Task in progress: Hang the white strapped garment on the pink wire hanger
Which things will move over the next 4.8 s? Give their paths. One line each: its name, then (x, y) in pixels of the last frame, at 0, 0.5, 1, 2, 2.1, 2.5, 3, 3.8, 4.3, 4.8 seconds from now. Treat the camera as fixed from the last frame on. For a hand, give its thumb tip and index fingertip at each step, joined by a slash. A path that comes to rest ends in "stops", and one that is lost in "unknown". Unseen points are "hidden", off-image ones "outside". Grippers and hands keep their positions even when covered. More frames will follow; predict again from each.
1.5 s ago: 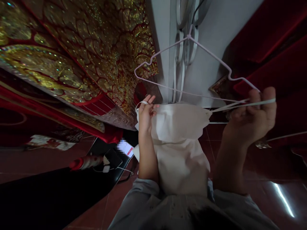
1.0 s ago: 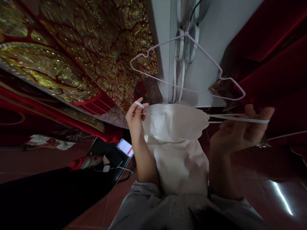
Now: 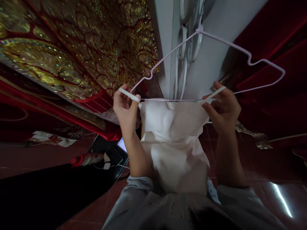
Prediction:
white strapped garment: (175, 141) (175, 140) (175, 140) (178, 140) (178, 141) (178, 141) (176, 143) (177, 141) (182, 142) (178, 140)
pink wire hanger: (201, 70) (195, 73) (190, 74) (187, 72) (186, 73) (188, 72) (185, 72) (189, 72) stops
left hand: (141, 97)/(129, 89) (140, 84)/(142, 81) (126, 86)/(128, 90) (115, 90)/(124, 106) (113, 90)/(123, 106) (112, 91)/(125, 106) (151, 107)/(155, 106) (131, 96)/(140, 107) (133, 97)/(140, 108) (132, 94)/(140, 106)
right hand: (199, 105)/(212, 86) (200, 102)/(209, 88) (196, 104)/(204, 91) (228, 76)/(236, 69) unknown

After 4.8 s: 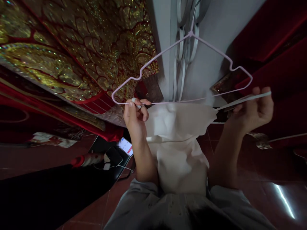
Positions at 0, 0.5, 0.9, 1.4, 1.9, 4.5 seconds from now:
pink wire hanger: (187, 73) (192, 74) (194, 74) (191, 74) (190, 73) (193, 71)
left hand: (130, 96)/(138, 107) (131, 105)/(133, 101) (148, 103)/(135, 91) (139, 93)/(125, 86) (124, 100)/(136, 107) (143, 101)/(149, 107)
right hand: (249, 95)/(256, 87) (192, 110)/(202, 91) (192, 112)/(204, 93) (188, 114)/(198, 97) (241, 91)/(257, 85) unknown

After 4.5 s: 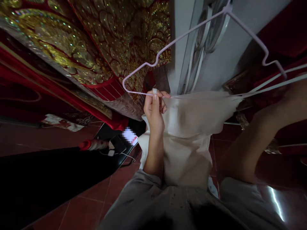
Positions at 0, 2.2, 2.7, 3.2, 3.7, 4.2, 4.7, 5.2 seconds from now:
white strapped garment: (187, 135) (188, 137) (185, 138) (180, 135) (188, 135) (187, 136) (188, 137) (182, 136)
pink wire hanger: (216, 61) (208, 63) (204, 64) (206, 65) (209, 61) (213, 63) stops
left hand: (156, 90)/(160, 97) (149, 91)/(152, 96) (148, 93)/(156, 98) (112, 80)/(117, 71) (149, 89)/(155, 98) (150, 92)/(157, 100) (152, 93)/(158, 99) (144, 88)/(131, 76)

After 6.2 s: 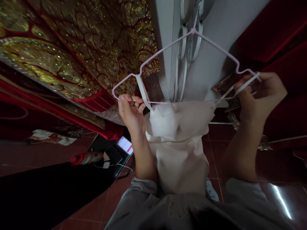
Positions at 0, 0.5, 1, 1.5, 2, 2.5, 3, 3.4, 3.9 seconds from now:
pink wire hanger: (190, 72) (192, 72) (189, 71) (193, 72) (191, 71) (192, 70) (207, 66) (200, 69) (207, 68)
left hand: (120, 92)/(129, 101) (126, 94)/(133, 103) (150, 103)/(155, 106) (132, 95)/(136, 96) (129, 95)/(137, 103) (132, 95)/(139, 103) (130, 99)/(128, 93) (127, 102)/(125, 98) unknown
right hand: (236, 84)/(246, 80) (219, 98)/(228, 81) (175, 112)/(175, 100) (179, 112)/(179, 101) (215, 88)/(214, 85) (228, 98)/(232, 91) (198, 104)/(205, 90) (206, 101)/(205, 95) (211, 93)/(209, 100)

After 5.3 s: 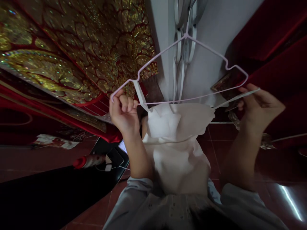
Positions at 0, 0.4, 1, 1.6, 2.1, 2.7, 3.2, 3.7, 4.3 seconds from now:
pink wire hanger: (184, 73) (181, 75) (184, 74) (187, 72) (191, 73) (180, 75) (181, 75) (183, 72) (192, 73)
left hand: (113, 91)/(123, 95) (113, 88)/(118, 91) (113, 86)/(118, 89) (154, 110)/(159, 111) (129, 106)/(133, 103) (125, 96)/(132, 105) (130, 96)/(133, 104) (129, 96)/(135, 104) (127, 102)/(118, 97)
right hand: (240, 93)/(246, 85) (215, 89)/(225, 76) (231, 70)/(234, 66) (174, 113)/(173, 102) (178, 117)/(176, 104) (219, 93)/(215, 89) (209, 102)/(205, 97) (205, 85)/(212, 69) (191, 111)/(195, 101)

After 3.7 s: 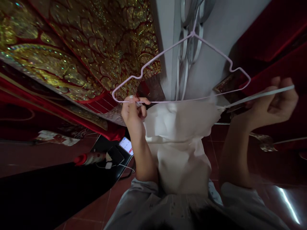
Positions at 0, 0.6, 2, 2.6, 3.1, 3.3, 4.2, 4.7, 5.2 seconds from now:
pink wire hanger: (188, 72) (196, 72) (187, 74) (192, 74) stops
left hand: (133, 95)/(138, 103) (130, 100)/(121, 95) (127, 100)/(138, 107) (132, 100)/(140, 107) (131, 100)/(140, 108) (132, 101)/(140, 108) (155, 105)/(158, 106) (123, 99)/(129, 96) (140, 97)/(148, 109)
right hand: (209, 85)/(216, 69) (194, 111)/(197, 101) (219, 85)/(231, 79) (253, 73)/(264, 67) (219, 94)/(233, 88) (225, 96)/(239, 89) (186, 113)/(185, 102) (188, 112)/(187, 102) (223, 95)/(219, 89)

